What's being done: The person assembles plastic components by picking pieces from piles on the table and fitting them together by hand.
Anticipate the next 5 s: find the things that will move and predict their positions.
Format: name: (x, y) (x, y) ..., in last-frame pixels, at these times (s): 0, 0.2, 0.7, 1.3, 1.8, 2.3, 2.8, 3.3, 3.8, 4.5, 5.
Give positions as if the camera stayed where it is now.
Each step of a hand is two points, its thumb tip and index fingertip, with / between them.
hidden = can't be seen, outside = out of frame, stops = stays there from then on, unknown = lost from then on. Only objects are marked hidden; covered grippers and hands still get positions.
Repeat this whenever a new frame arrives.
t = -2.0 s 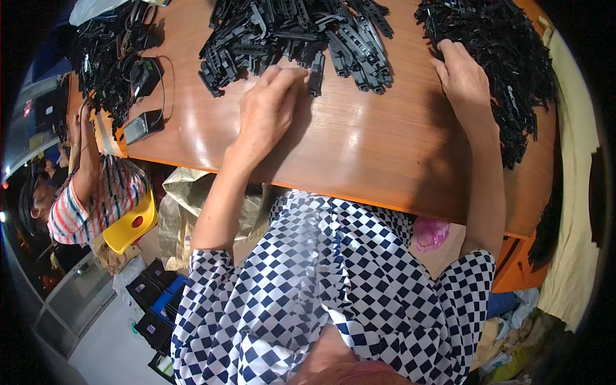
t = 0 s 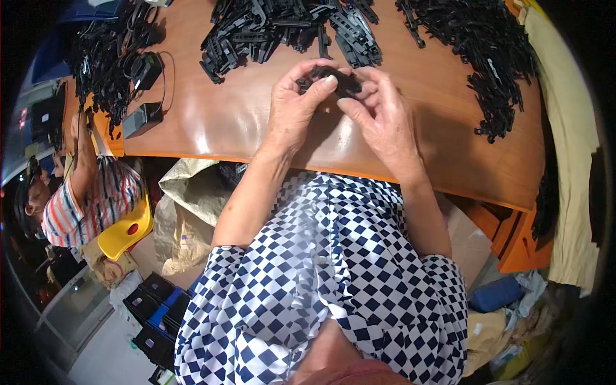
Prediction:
black plastic housing: (320, 79) (322, 85) (266, 118) hidden hidden hidden hidden hidden hidden hidden hidden
black plastic lever: (345, 85) (348, 94) (276, 132) hidden hidden hidden hidden hidden hidden hidden hidden
black plastic housing: hidden (338, 66) (338, 66) (338, 66) (334, 83) (320, 79) (331, 83) (342, 92) (362, 96) (337, 63) hidden
black plastic lever: hidden hidden hidden hidden (422, 81) (332, 85) (339, 86) (352, 102) (373, 118) hidden hidden
black plastic lever: hidden hidden hidden hidden hidden hidden hidden hidden hidden (477, 81) (424, 84)
left hand: (333, 80)/(333, 66) (332, 84)/(334, 71) (279, 116)/(277, 106) (257, 117)/(259, 108) (316, 87)/(321, 78) (318, 81)/(328, 75) (341, 90)/(339, 79) (348, 98)/(351, 83) (368, 104)/(374, 97) (395, 224)/(409, 233) (321, 49)/(349, 35)
right hand: (343, 98)/(356, 82) (332, 105)/(346, 90) (319, 145)/(325, 117) (483, 113)/(482, 103) (421, 88)/(421, 65) (338, 93)/(333, 83) (347, 99)/(347, 91) (350, 117)/(360, 92) (369, 139)/(375, 119) (479, 84)/(480, 76) (428, 88)/(421, 78)

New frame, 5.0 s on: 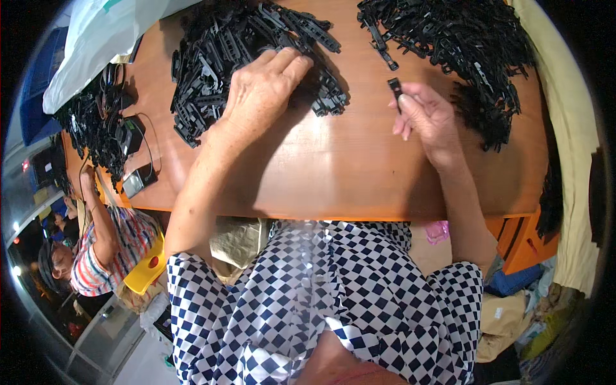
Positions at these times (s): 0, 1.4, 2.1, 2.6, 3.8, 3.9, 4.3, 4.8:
black plastic housing: hidden (298, 112) (318, 114) (321, 115) (270, 170) hidden hidden hidden
black plastic lever: (397, 94) (325, 115) (341, 126) (336, 129) (279, 173) hidden hidden hidden
left hand: (284, 84)/(308, 63) (311, 113)/(313, 99) (319, 118)/(331, 104) (306, 113)/(330, 87) (257, 155)/(265, 146) (239, 171)/(242, 164) (212, 175)/(205, 171) (204, 110)/(190, 112)
right hand: (400, 99)/(393, 87) (327, 128)/(336, 109) (332, 132)/(339, 118) (328, 135)/(347, 139) (289, 188)/(287, 169) (303, 183)/(300, 162) (397, 115)/(398, 110) (398, 55)/(409, 48)

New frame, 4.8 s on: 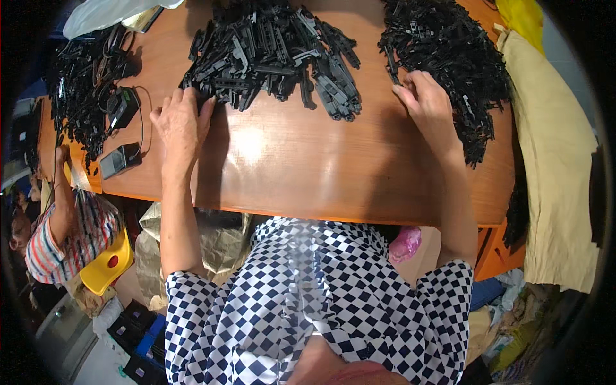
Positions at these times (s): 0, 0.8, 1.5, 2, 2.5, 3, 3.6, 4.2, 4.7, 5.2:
black plastic housing: hidden (296, 112) (317, 112) (319, 129) (328, 126) hidden hidden hidden (291, 149) (284, 150)
black plastic lever: (393, 65) (340, 110) (335, 124) (334, 133) (348, 140) hidden hidden hidden hidden hidden
black plastic housing: hidden hidden hidden hidden hidden hidden (308, 101) (305, 106) (314, 120) (330, 110)
black plastic lever: hidden hidden hidden hidden hidden (365, 56) (350, 109) (337, 121) (342, 118) (339, 116)
left hand: (209, 99)/(194, 97) (316, 116)/(296, 117) (325, 118)/(332, 113) (327, 133)/(330, 119) (332, 127)/(342, 125) (313, 96)/(325, 84) (328, 100)/(329, 102) (326, 105)/(319, 114) (329, 135)/(333, 110) (329, 122)/(328, 102)
right hand: (402, 87)/(412, 83) (338, 115)/(346, 104) (335, 131)/(337, 128) (330, 143)/(334, 127) (334, 145)/(348, 138) (373, 74)/(376, 66) (348, 117)/(350, 106) (339, 132)/(342, 120) (337, 131)/(342, 123) (339, 123)/(339, 112)

